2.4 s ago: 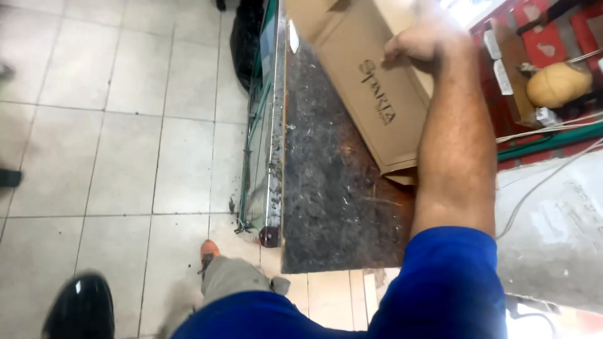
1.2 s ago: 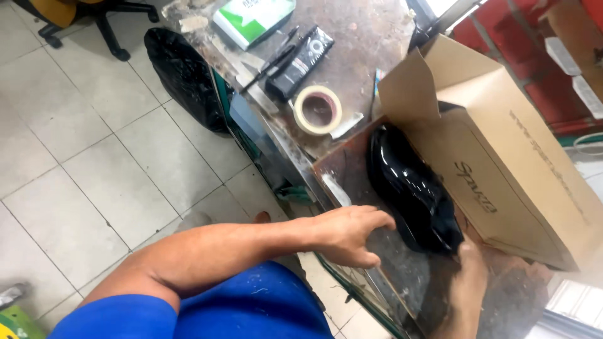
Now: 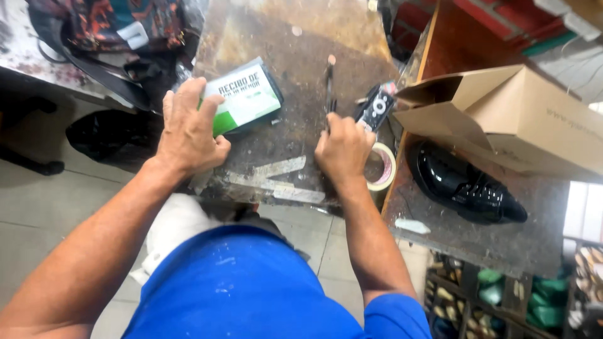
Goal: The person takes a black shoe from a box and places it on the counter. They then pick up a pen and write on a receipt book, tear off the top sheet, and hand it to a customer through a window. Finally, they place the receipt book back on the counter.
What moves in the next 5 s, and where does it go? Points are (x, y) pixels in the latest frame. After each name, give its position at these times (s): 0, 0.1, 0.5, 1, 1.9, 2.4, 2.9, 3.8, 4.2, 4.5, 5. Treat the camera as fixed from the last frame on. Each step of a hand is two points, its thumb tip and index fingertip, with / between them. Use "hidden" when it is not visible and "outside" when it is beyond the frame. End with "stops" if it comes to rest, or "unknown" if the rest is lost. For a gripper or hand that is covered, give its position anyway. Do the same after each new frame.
green and white receipt book: (241, 97) (239, 94) (213, 79) (211, 80) (247, 106) (246, 104) (246, 109) (217, 108) (179, 141) (192, 144) (203, 135)
solid black pen: (333, 109) (330, 111) (322, 113) (319, 140) (341, 90) (332, 91) stops
clear ballpoint pen with black cap: (329, 89) (329, 89) (329, 89) (329, 89) (329, 89) (306, 89) (330, 128) (262, 146) (254, 167) (334, 161) (286, 175)
left hand: (218, 137)/(220, 99) (216, 137)/(217, 96) (210, 139)/(207, 93) (210, 137)/(207, 92) (236, 145)/(236, 121) (234, 139)/(232, 114) (234, 145)/(235, 115) (211, 150)/(208, 118) (166, 174)/(172, 160) (153, 181)/(147, 153) (230, 190)/(234, 165)
right hand: (325, 134)/(330, 117) (326, 132)/(334, 112) (325, 131)/(332, 116) (319, 140)/(331, 132) (334, 104)/(352, 90) (307, 117)/(312, 101) (324, 127)/(327, 114) (218, 119)/(239, 110) (199, 150)/(223, 140) (309, 129)/(322, 132) (261, 155)/(266, 148)

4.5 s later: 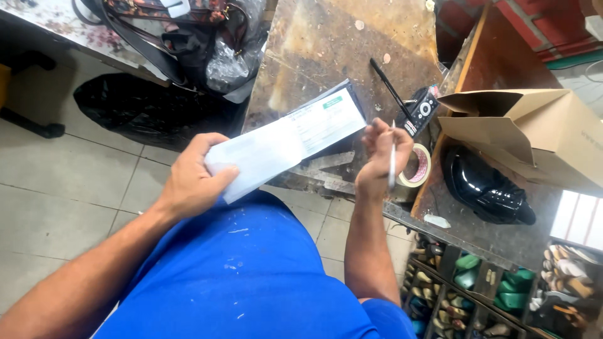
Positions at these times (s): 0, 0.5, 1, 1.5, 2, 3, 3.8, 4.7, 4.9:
green and white receipt book: (294, 139) (294, 131) (287, 134) (284, 131) (284, 131) (287, 131) (287, 128) stops
clear ballpoint pen with black cap: (392, 158) (343, 165) (354, 149) (340, 140) (349, 141) stops
left hand: (237, 167)/(226, 139) (301, 179)/(308, 156) (297, 189)/(301, 154) (293, 192)/(300, 154) stops
right hand: (383, 129)/(392, 133) (329, 148)/(337, 142) (323, 137)/(318, 137) (309, 130)/(310, 132) (317, 126)/(322, 129) (315, 129)/(317, 131) (319, 127)/(320, 130) stops

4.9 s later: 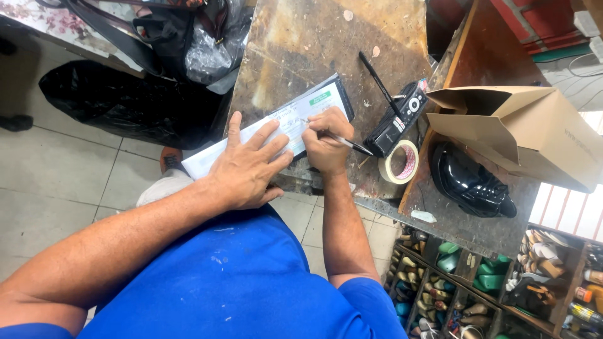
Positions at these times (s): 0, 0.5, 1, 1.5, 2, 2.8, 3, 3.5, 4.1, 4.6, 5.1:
green and white receipt book: (273, 126) (272, 129) (273, 131) (283, 138) (284, 140) (284, 144) (266, 137) (275, 129) stops
clear ballpoint pen with black cap: (339, 138) (338, 139) (345, 139) (366, 130) (353, 122) (369, 128) (355, 128) (365, 137) (348, 132) stops
left hand: (279, 196)/(287, 159) (280, 196)/(287, 159) (281, 196)/(288, 160) (284, 199)/(293, 162) (289, 204)/(299, 167) (288, 192)/(300, 162) (276, 198)/(288, 162) (277, 199)/(287, 157) stops
right hand: (312, 129)/(312, 130) (312, 126)/(313, 128) (312, 125)/(315, 126) (332, 117)/(337, 120) (340, 120)/(341, 119) (333, 119)/(339, 114) (324, 122)/(332, 115) (335, 120)/(342, 126) (316, 118)/(320, 120) stops

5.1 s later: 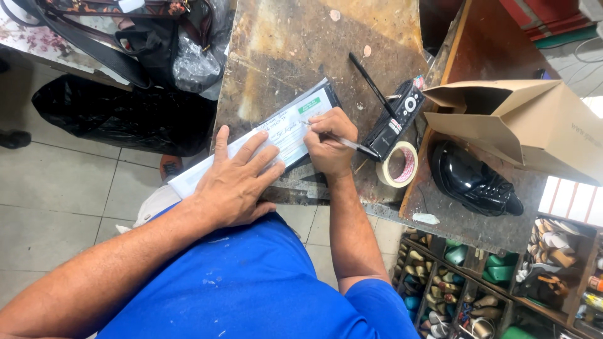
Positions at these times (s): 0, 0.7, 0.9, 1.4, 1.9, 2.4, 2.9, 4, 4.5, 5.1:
clear ballpoint pen with black cap: (341, 140) (342, 139) (342, 139) (350, 145) (321, 160) (340, 146) (325, 154) (324, 156) (324, 156) (329, 151)
right hand: (312, 127)/(313, 131) (313, 127)/(315, 130) (313, 127)/(315, 131) (311, 134)/(313, 139) (287, 148)/(290, 152) (304, 139)/(311, 142) (291, 144)/(295, 148) (294, 145)/(295, 148) (296, 145)/(297, 148) (298, 141)/(300, 144)

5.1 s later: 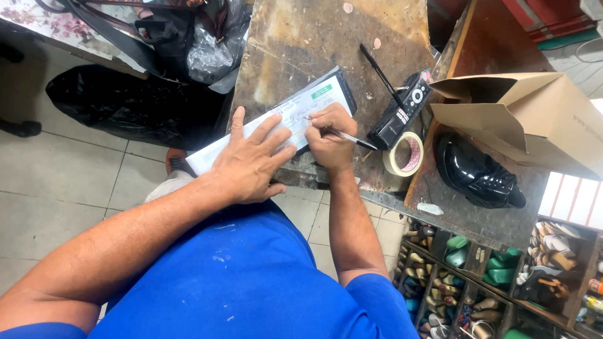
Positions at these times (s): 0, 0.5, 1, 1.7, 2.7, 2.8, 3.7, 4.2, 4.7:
clear ballpoint pen with black cap: (342, 134) (340, 136) (341, 135) (341, 137) (349, 131) (349, 131) (352, 130) (337, 149) (334, 150)
right hand: (312, 124)/(314, 126) (311, 124)/(313, 127) (313, 124)/(315, 126) (315, 123)/(317, 125) (319, 119)/(322, 122) (321, 119)/(323, 122) (324, 119)/(326, 120) (305, 136)/(310, 140) (304, 135)/(307, 139)

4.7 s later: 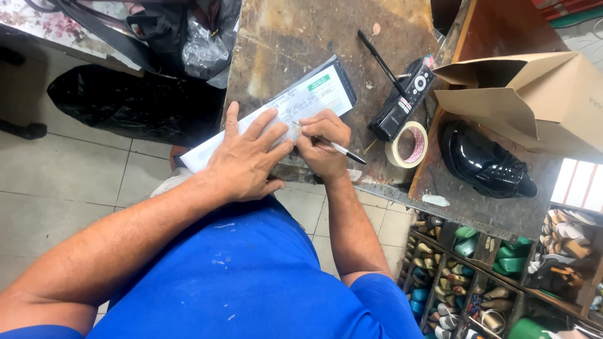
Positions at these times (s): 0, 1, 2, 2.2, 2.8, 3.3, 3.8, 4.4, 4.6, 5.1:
clear ballpoint pen with black cap: (332, 143) (336, 141) (345, 132) (346, 131) (350, 131) (354, 126) (358, 125) (375, 120) (372, 130) (369, 131)
right hand: (301, 128)/(303, 132) (306, 126)/(308, 129) (315, 120)/(317, 123) (317, 119)/(319, 122) (320, 118)/(322, 120) (325, 115)/(327, 117) (328, 113)/(329, 115) (342, 111)/(347, 115) (340, 115)/(348, 121) (340, 116)/(344, 119)

